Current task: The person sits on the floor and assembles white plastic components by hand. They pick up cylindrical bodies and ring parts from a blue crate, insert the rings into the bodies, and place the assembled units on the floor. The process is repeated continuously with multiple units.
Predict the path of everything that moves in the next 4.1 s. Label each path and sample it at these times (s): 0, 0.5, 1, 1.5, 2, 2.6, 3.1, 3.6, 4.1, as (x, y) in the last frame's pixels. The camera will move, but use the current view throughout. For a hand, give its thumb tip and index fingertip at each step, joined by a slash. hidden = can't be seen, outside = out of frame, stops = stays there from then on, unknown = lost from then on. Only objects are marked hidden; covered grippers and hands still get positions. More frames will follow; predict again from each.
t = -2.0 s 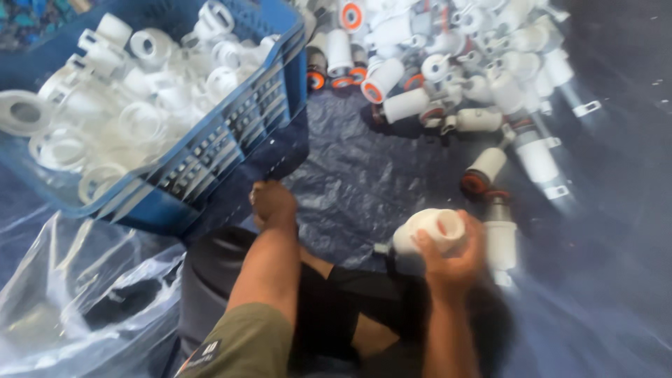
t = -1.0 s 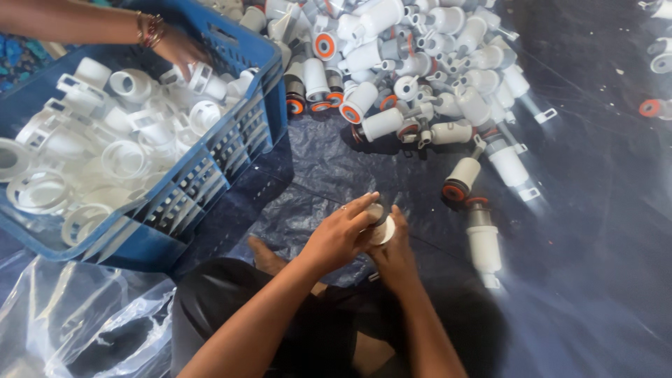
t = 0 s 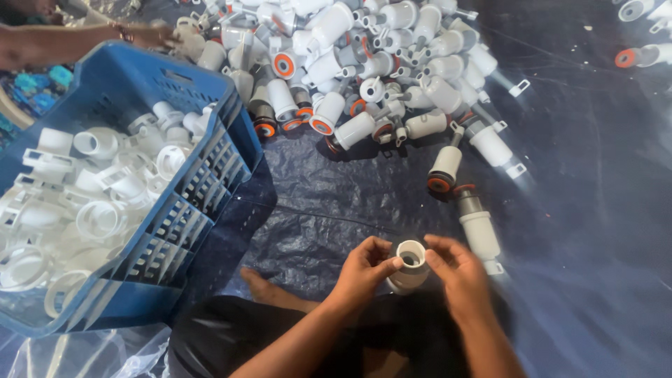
white flush valve assembly: (408, 267) (410, 268) (411, 265) (420, 287) (421, 280) (411, 270) (402, 272) (399, 273) (386, 253)
black rubber washer: (407, 258) hidden hidden hidden hidden hidden hidden hidden (375, 251)
left hand: (399, 260)/(394, 252) (391, 250)/(394, 255) (390, 252)/(396, 263) (410, 282)/(415, 266) (409, 286)/(410, 264) (393, 274)/(405, 249) (378, 269)/(393, 248) (381, 259)/(385, 246) (374, 271)/(375, 229)
right hand: (430, 254)/(427, 242) (438, 282)/(430, 254) (439, 262)/(434, 248) (422, 290)/(422, 265) (418, 294)/(427, 253) (425, 276)/(413, 249) (420, 274)/(405, 251) (415, 259)/(405, 248) (403, 251)/(392, 237)

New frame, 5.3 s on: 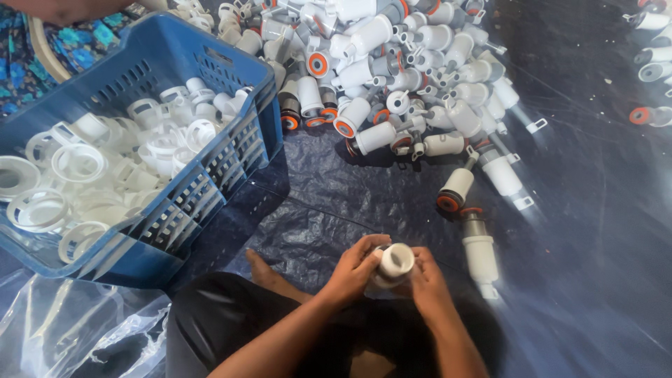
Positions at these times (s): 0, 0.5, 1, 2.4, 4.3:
left hand: (380, 253)/(387, 238) (377, 274)/(392, 241) (380, 286)/(397, 252) (386, 269)/(385, 255) outside
right hand: (406, 259)/(399, 253) (402, 274)/(395, 250) (396, 286)/(390, 255) (403, 271)/(400, 267) (378, 276)/(374, 269)

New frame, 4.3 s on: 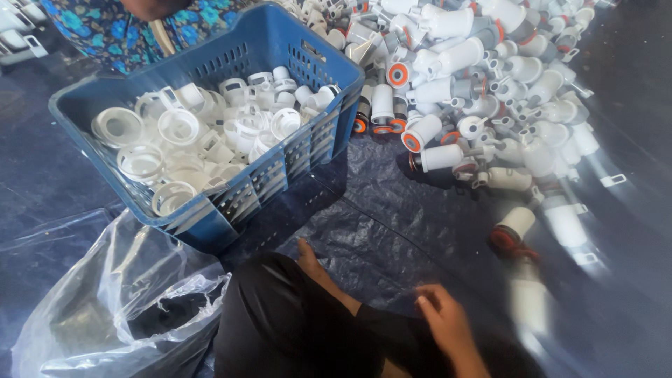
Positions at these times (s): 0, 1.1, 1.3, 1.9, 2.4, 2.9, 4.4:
white valve body with orange seal: (421, 133) (421, 133) (421, 133) (421, 133) (424, 146) (405, 211) (435, 246)
left hand: (9, 286)/outside (97, 138)/(86, 134) (97, 150)/(77, 144) (399, 235)/(394, 222) (400, 235)/(386, 225) (410, 235)/(410, 204) (217, 121)/(201, 99)
right hand: (421, 299)/(418, 291) (405, 279)/(406, 273) (400, 289)/(403, 281) (416, 241)/(421, 220) (410, 155)/(417, 138) (396, 270)/(433, 223) (449, 259)/(458, 255)

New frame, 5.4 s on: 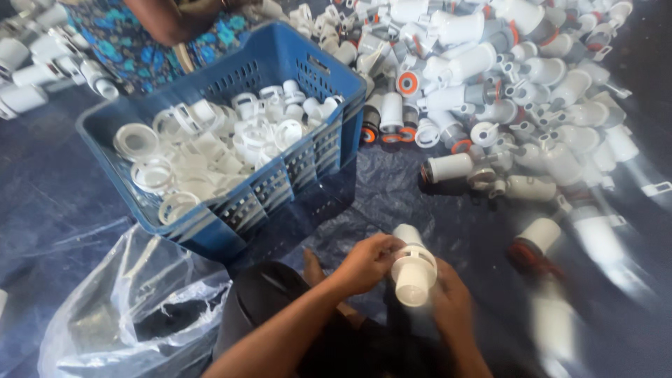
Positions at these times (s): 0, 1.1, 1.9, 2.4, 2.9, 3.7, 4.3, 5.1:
white valve body with orange seal: (407, 240) (403, 246) (444, 221) (436, 236) (437, 245) (418, 244) (415, 247) (413, 251)
white slotted ring base: (414, 276) (410, 277) (412, 287) (412, 274) (422, 277) (417, 283) (410, 286) (403, 302)
left hand: (400, 253)/(404, 247) (399, 259)/(402, 257) (402, 272)/(410, 264) (402, 256)/(408, 254) (407, 263)/(411, 260) (404, 267)/(405, 261) (402, 272)/(405, 263) (407, 283)/(405, 277)
right hand: (429, 276)/(427, 258) (425, 277)/(425, 264) (425, 289)/(433, 268) (423, 284)/(433, 264) (434, 279)/(437, 263) (428, 282)/(431, 268) (425, 287)/(425, 272) (412, 291)/(414, 280)

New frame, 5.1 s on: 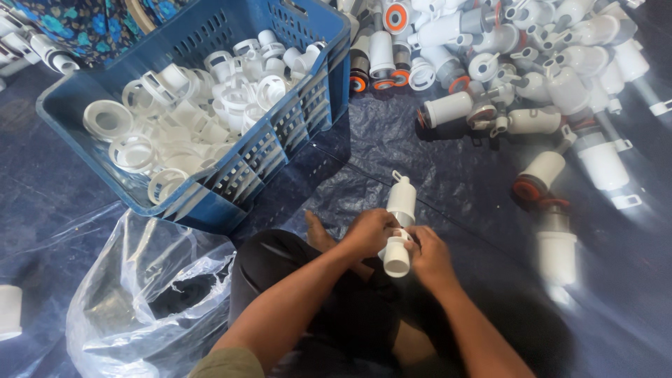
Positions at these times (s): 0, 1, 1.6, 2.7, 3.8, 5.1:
white valve body with orange seal: (401, 203) (402, 196) (398, 196) (391, 191) (374, 183) (395, 185)
white slotted ring base: (397, 252) (403, 242) (413, 236) (409, 223) (405, 238) (412, 231)
left hand: (398, 233)/(397, 227) (399, 224)/(400, 218) (400, 218)/(398, 215) (391, 210)/(392, 213) (387, 193)/(383, 179) (414, 214)/(412, 196)
right hand: (404, 240)/(406, 229) (414, 235)/(412, 223) (424, 226)/(420, 216) (408, 230)/(412, 217) (390, 254)/(406, 228) (390, 239)/(409, 225)

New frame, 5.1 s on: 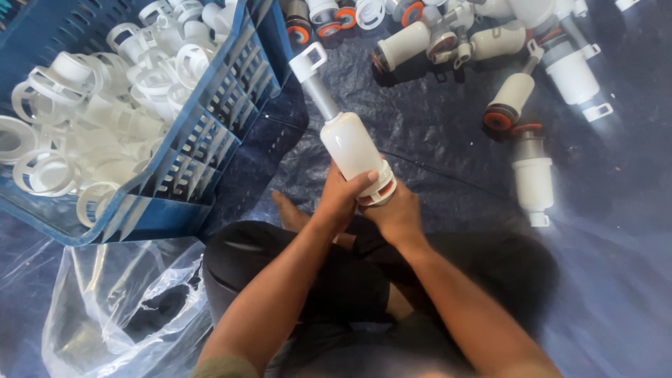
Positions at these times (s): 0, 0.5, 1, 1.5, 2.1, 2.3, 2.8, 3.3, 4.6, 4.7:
white valve body with orange seal: (350, 144) (343, 146) (351, 145) (351, 155) (350, 147) (352, 150) (351, 155) (350, 157) (350, 160) (355, 162)
white slotted ring base: (377, 189) (373, 190) (377, 199) (379, 195) (374, 195) (376, 194) (380, 196) (377, 197) (374, 209) (374, 213)
left hand: (372, 173)/(370, 152) (370, 171)/(373, 157) (372, 179)/(382, 161) (377, 176)/(357, 153) (366, 174)/(352, 145) (371, 174)/(359, 150) (381, 176)/(352, 153) (376, 176)/(352, 153) (373, 183)/(367, 166) (373, 185)/(376, 171)
right hand: (356, 202)/(374, 182) (354, 202)/(375, 184) (368, 214)/(363, 201) (358, 204)/(371, 189) (355, 207)/(363, 195) (354, 207)/(364, 203) (357, 203)/(372, 180) (352, 204)/(367, 184) (357, 225)/(361, 212) (358, 229)/(357, 217)

